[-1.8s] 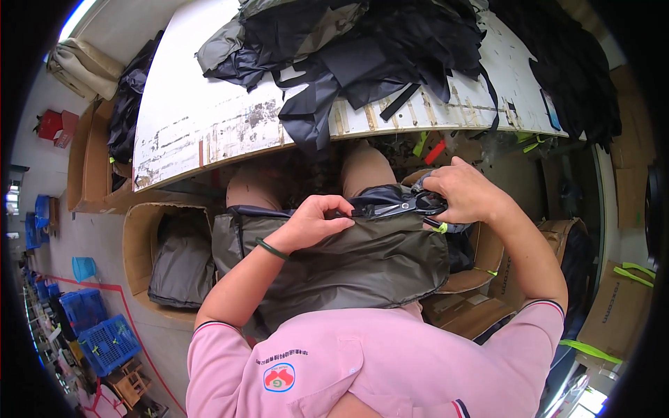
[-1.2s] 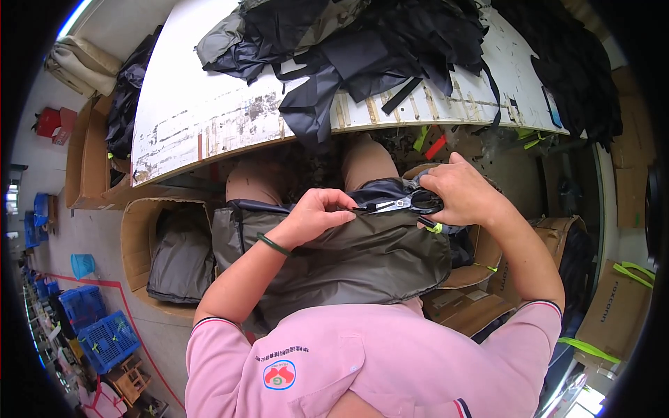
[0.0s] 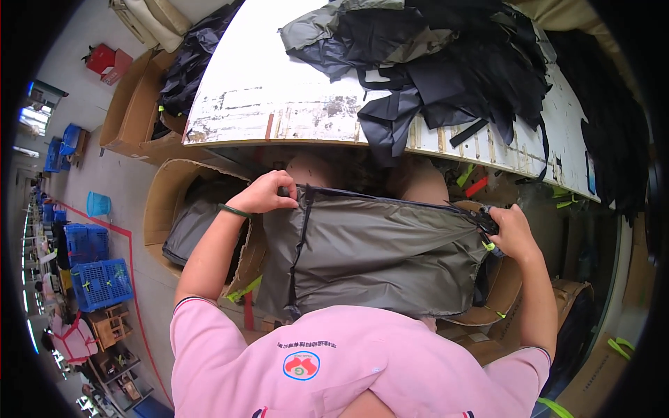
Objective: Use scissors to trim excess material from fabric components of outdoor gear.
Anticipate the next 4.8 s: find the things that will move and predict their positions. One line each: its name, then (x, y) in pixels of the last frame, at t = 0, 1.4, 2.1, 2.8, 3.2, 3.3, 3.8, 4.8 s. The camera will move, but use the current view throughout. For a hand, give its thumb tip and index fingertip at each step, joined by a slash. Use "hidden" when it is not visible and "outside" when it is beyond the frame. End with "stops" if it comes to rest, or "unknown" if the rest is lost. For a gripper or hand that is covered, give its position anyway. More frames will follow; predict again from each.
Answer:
black-handled metal scissors: (482, 220) (460, 203) (359, 203) (352, 205) (396, 169) (427, 146) (430, 26) hidden
olive and black fabric bag: (376, 254) (368, 253) (351, 260) (352, 263) (352, 246) (323, 227) (201, 225) (201, 225)
olive and black fabric bag: (345, 40) (345, 40) (345, 40) (345, 40) (345, 40) (345, 40) (345, 40) (443, 123)
left hand: (299, 207)/(293, 198) (304, 209)/(304, 199) (305, 212)/(300, 201) (306, 214)/(303, 201) (249, 207)/(243, 190) (191, 216)/(185, 201) (150, 233)/(146, 229) (278, 53)/(297, 57)
right hand: (487, 235)/(495, 226) (453, 225)/(470, 208) (372, 227)/(386, 199) (365, 229)/(384, 206) (392, 195)/(419, 180) (419, 170)/(444, 162) (413, 38)/(437, 36) (622, 224)/(636, 213)

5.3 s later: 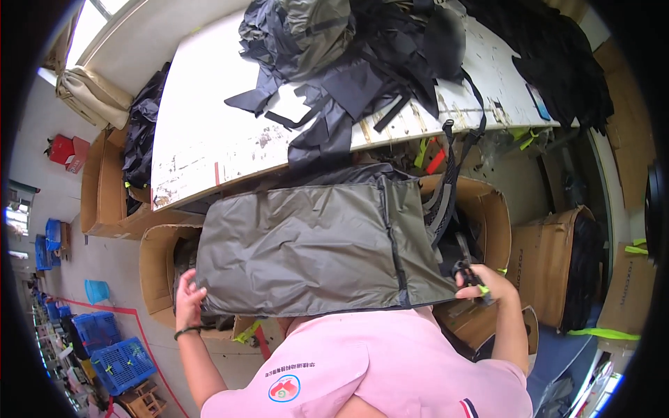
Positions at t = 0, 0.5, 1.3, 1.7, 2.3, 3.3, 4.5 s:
black-handled metal scissors: (466, 274) (409, 190) (403, 173) (312, 214) (307, 218) (299, 224) (295, 219)
olive and black fabric bag: (319, 249) (325, 263) (327, 263) (320, 269) (316, 270) (318, 273) (308, 268)
left hand: (208, 293)/(199, 272) (240, 234)/(235, 221) (262, 244)/(261, 238) (267, 250)/(266, 239) (269, 252)/(265, 240) (270, 254)/(267, 239) (233, 260)/(231, 249)
right hand: (459, 301)/(465, 287) (410, 207)/(416, 194) (400, 193)/(413, 178) (330, 230)/(335, 203) (324, 234)/(331, 210) (315, 240)/(321, 216) (300, 238)/(314, 215)

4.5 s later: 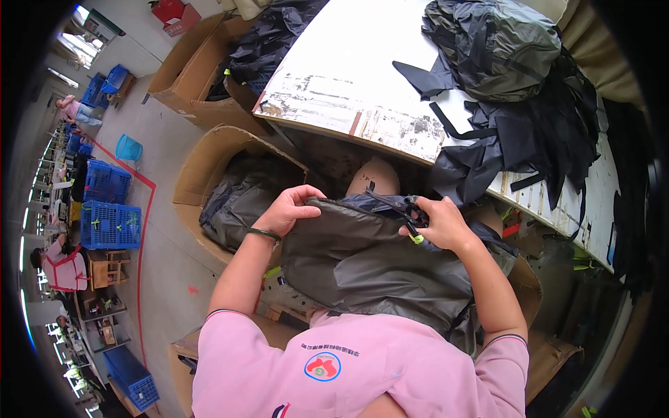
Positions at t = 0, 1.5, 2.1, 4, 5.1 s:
black-handled metal scissors: (406, 212) (368, 216) (359, 206) (484, 336) (522, 292)
olive and black fabric bag: (382, 261) (378, 277) (376, 281) (434, 273) (451, 292)
left hand: (319, 213)/(323, 199) (331, 236)/(314, 217) (336, 239)/(335, 233) (465, 234)/(469, 213) (488, 278)/(499, 269)
right hand: (402, 234)/(423, 220) (387, 239)/(405, 214) (360, 240)/(375, 211) (466, 341)/(470, 341) (515, 315)/(532, 306)

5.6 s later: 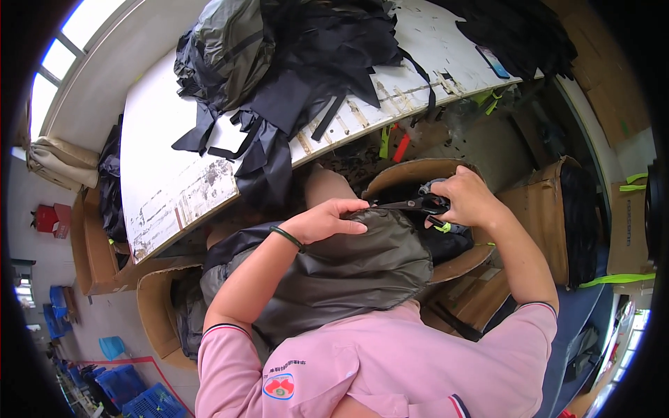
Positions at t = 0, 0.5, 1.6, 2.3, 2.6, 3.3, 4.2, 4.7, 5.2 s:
black-handled metal scissors: (416, 205) (416, 203) (387, 184) (411, 177) (421, 174) (404, 186) (364, 201) (357, 205) (356, 206)
olive and black fabric bag: (334, 272) (335, 273) (262, 265) (255, 279) (321, 273) (323, 274) (320, 274) stops
left hand: (365, 230)/(375, 209) (371, 234)/(384, 215) (399, 194)/(398, 192) (408, 190)/(406, 187) (341, 213)/(334, 203) (328, 231)/(324, 224) (327, 237)/(324, 231) stops
right hand: (431, 227)/(447, 204) (434, 220)/(448, 197) (397, 201)/(392, 188) (413, 192)/(403, 179) (413, 197)/(419, 184) (405, 200)/(409, 183) (388, 206)/(392, 183) (382, 213)/(384, 189) (381, 212)/(383, 191)

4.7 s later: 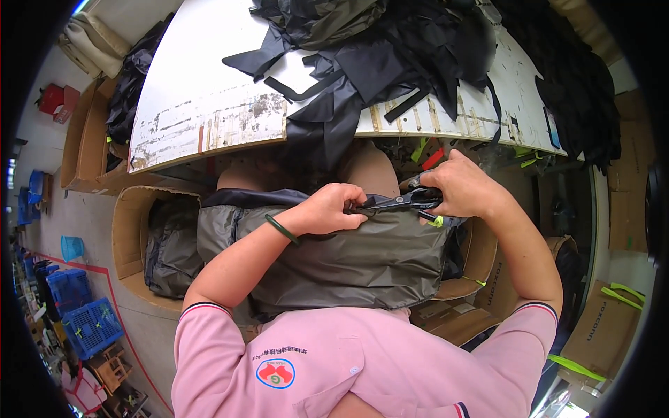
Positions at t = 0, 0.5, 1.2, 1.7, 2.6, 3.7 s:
black-handled metal scissors: (406, 202) (403, 202) (431, 198) (426, 196) (264, 203) (360, 75)
olive and black fabric bag: (340, 256) (338, 255) (333, 244) (336, 240) (326, 252) (179, 236)
left hand: (363, 222)/(361, 211) (363, 221)/(360, 209) (235, 186)/(234, 187) (253, 213)/(247, 206) (223, 237)/(222, 227) (85, 297)/(79, 291)
right hand: (426, 220)/(436, 197) (425, 218)/(434, 199) (434, 213)/(446, 203) (430, 211)/(443, 202) (284, 221)/(285, 189) (336, 92)/(360, 89)

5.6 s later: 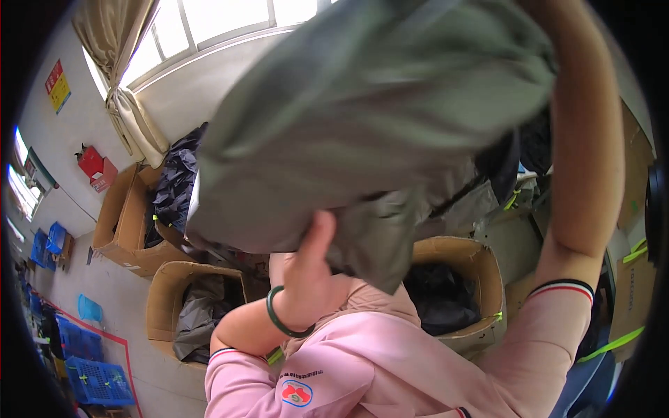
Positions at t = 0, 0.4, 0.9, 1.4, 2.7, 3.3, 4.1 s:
black-handled metal scissors: hidden (376, 226) (384, 245) (405, 228) (418, 241) stops
olive and black fabric bag: (366, 136) (322, 290) (331, 301) (333, 298) (340, 298) stops
left hand: (335, 243)/(337, 205) (257, 344)/(268, 342) (289, 255)/(287, 247) (279, 267)/(281, 262) (396, 260)/(396, 258) stops

